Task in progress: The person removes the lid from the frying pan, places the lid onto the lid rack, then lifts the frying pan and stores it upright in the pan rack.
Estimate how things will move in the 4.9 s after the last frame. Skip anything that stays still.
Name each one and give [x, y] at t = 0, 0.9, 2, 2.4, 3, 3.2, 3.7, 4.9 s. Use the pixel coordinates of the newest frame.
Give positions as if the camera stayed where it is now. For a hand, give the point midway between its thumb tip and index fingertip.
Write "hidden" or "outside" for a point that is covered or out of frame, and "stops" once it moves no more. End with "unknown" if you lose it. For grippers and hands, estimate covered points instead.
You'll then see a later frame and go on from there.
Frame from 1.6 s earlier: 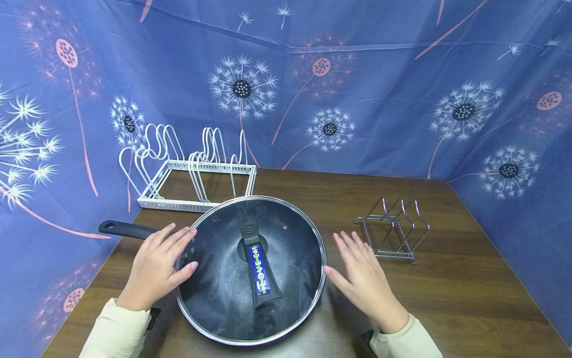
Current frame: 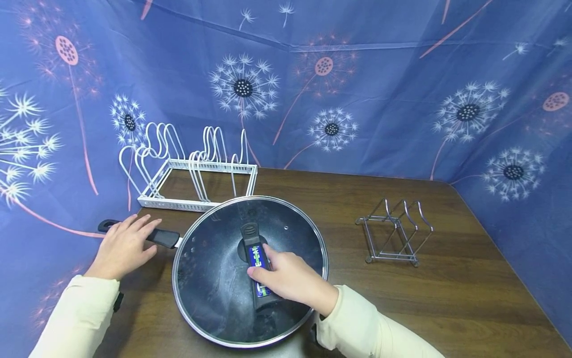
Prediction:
glass lid with black handle: [251, 270] [251, 270] [253, 271] [252, 270] [251, 270] [252, 271] [252, 270] [256, 256]
right hand: [258, 258] [264, 268] [283, 252] [281, 251] [280, 251] [281, 251] [284, 251] [289, 250]

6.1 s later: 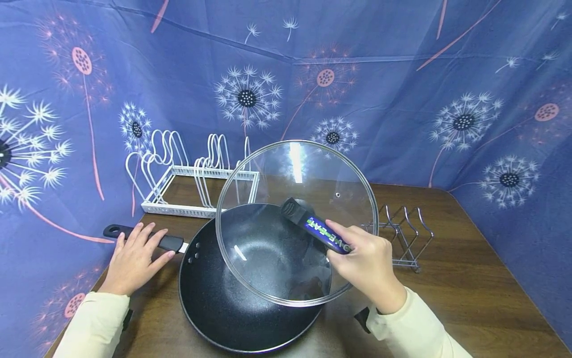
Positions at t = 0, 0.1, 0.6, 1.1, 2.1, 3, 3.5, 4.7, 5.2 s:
glass lid with black handle: [298, 223] [303, 220] [338, 201] [363, 191] [422, 180] [458, 183] [482, 187] [525, 205] [535, 207]
left hand: [172, 243] [172, 243] [173, 244] [178, 239] [259, 231] [299, 232] [328, 230] [379, 236] [393, 239]
right hand: [337, 236] [344, 233] [376, 226] [396, 221] [451, 213] [489, 217] [512, 213] [562, 218] outside

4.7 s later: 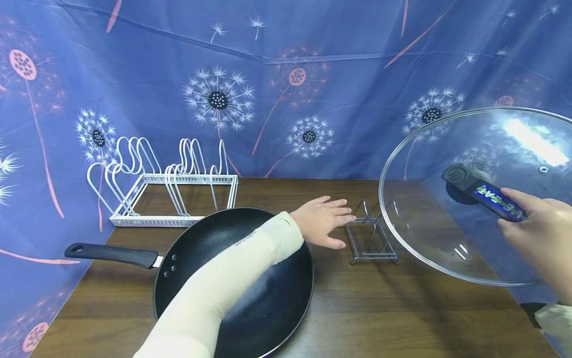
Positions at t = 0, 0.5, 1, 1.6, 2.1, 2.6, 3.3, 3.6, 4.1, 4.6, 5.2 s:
glass lid with black handle: [487, 195] [496, 197] [498, 193] [493, 191] [494, 192] [484, 189] [470, 194] [462, 200] [457, 206] stops
left hand: [357, 233] [371, 235] [377, 236] [376, 235] [379, 239] unknown
right hand: [520, 205] [529, 205] [520, 193] [504, 190] [503, 191] [482, 193] [463, 201] [456, 211] [451, 218] [451, 218] [447, 223]

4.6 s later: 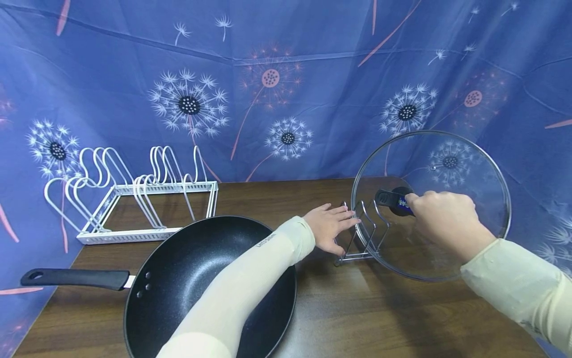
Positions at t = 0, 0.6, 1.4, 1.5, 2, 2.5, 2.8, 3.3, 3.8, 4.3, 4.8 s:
right hand: [426, 216] [423, 221] [421, 215] [421, 212] [416, 207] [409, 208] [406, 210] [405, 211] [400, 208] [369, 216] [337, 242]

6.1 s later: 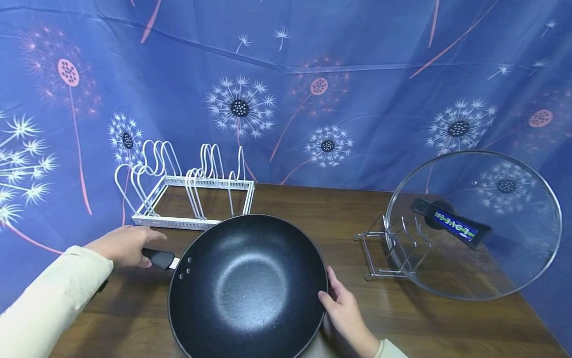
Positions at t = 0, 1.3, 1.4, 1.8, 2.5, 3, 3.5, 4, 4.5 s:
black frying pan: [248, 288] [275, 281] [277, 281] [284, 279] [289, 268] [293, 256] stops
left hand: [161, 257] [181, 258] [184, 258] [189, 257] [196, 253] [201, 249] [184, 251] [180, 252] [180, 257]
right hand: [329, 284] [353, 283] [355, 290] [359, 302] [363, 282] [366, 271] [355, 291] [353, 298] [356, 289]

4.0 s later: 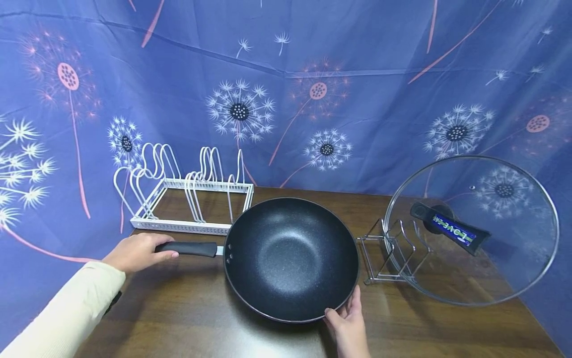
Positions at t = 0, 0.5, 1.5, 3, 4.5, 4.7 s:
black frying pan: [291, 260] [290, 258] [295, 245] [299, 226] [299, 214] [299, 214]
left hand: [178, 255] [178, 260] [188, 268] [206, 270] [242, 278] [243, 278]
right hand: [351, 302] [354, 293] [353, 278] [348, 255] [351, 238] [348, 242]

